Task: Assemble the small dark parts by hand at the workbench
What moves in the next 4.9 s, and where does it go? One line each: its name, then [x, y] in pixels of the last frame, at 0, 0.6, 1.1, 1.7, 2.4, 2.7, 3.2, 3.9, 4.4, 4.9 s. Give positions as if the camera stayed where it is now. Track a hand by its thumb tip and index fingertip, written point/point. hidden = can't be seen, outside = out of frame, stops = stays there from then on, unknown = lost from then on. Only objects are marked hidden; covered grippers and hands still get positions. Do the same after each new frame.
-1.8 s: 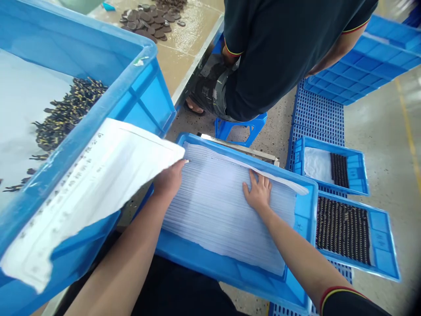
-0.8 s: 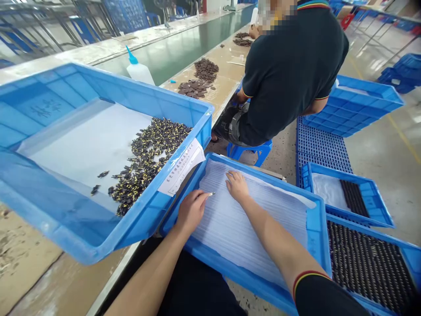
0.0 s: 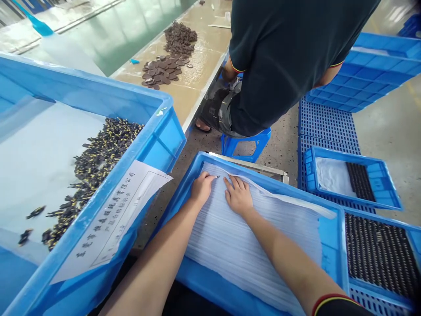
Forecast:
white ribbed foam sheet: [250, 241] [250, 241] [250, 241] [250, 241] [250, 241] [250, 241] [230, 249] outside hidden hidden
small white-handled blade: [214, 177] [212, 176] [205, 173] [197, 184] hidden hidden hidden hidden hidden hidden
white foam offcut strip: [289, 199] [289, 199] [289, 199] [289, 199] hidden hidden hidden [328, 297] outside hidden
left hand: [210, 180]/[216, 177] [208, 178]/[209, 177] [202, 177]/[203, 177] [193, 194]/[200, 187] outside outside unknown
right hand: [227, 191]/[224, 179] [227, 191]/[225, 179] [227, 191]/[225, 179] [227, 190]/[225, 179] [225, 194]/[225, 177] [224, 190]/[224, 179] [213, 178]/[217, 171] outside/[208, 306] outside unknown

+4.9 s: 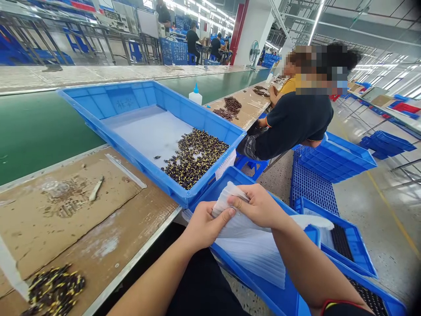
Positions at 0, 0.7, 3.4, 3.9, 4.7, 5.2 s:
white ribbed foam sheet: [249, 241] [247, 239] hidden [325, 289] [260, 243] [249, 235]
white foam offcut strip: [309, 221] [240, 192] hidden hidden outside outside
left hand: [236, 211]/[231, 223] [229, 206]/[227, 215] unknown

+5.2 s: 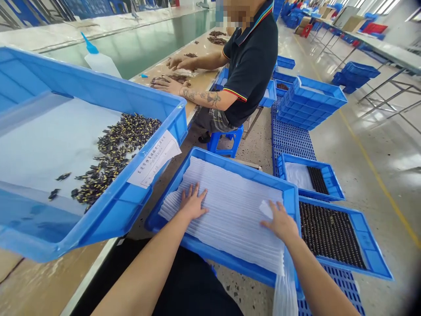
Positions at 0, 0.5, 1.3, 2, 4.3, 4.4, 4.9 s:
white foam offcut strip: [285, 276] [289, 292] outside [288, 305] hidden hidden hidden
left hand: [207, 211]/[206, 190] [196, 220]/[197, 198] [188, 227]/[193, 201] [190, 222]/[192, 199] unknown
right hand: [265, 219]/[271, 202] [264, 231]/[265, 207] [260, 261]/[260, 227] [255, 251]/[260, 228] unknown

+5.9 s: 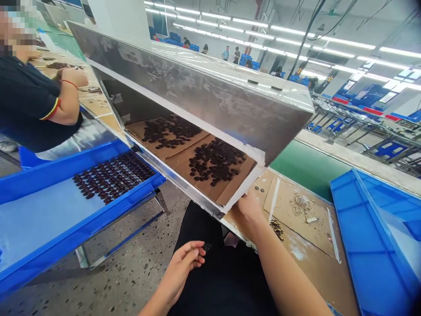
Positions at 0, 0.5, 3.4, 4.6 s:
white foam offcut strip: [238, 227] [238, 200] hidden hidden
left hand: [200, 249]/[204, 245] [178, 196]/[177, 194] [265, 272]/[265, 254] outside
right hand: [233, 196]/[231, 191] [244, 204]/[245, 192] [299, 268]/[291, 264] outside

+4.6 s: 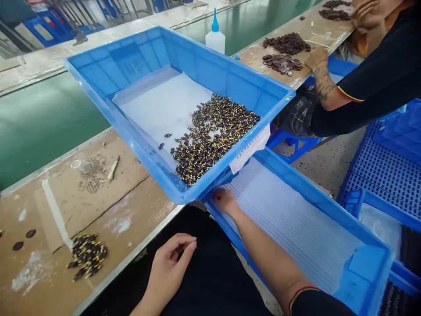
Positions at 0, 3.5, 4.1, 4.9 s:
small dark part with yellow tips: hidden [55, 163] [60, 164] [12, 141]
left hand: [195, 245]/[195, 244] outside outside/[10, 203] outside/[8, 203]
right hand: [215, 198]/[213, 198] [56, 161]/[55, 160] [61, 160]/[56, 161] [17, 150]/[11, 144]

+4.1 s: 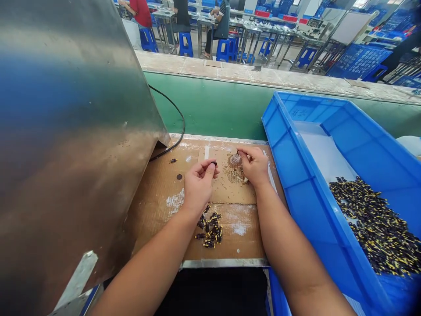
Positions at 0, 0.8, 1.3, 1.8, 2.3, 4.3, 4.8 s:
small dark part with yellow tips: [237, 153] [261, 141] [236, 162] [225, 170] [224, 169] hidden hidden
right hand: [241, 152]/[237, 149] [259, 147]/[255, 139] [241, 163]/[241, 162] [229, 178]/[229, 169] [230, 179]/[228, 168] [281, 258]/[275, 258] [296, 267]/[289, 269]

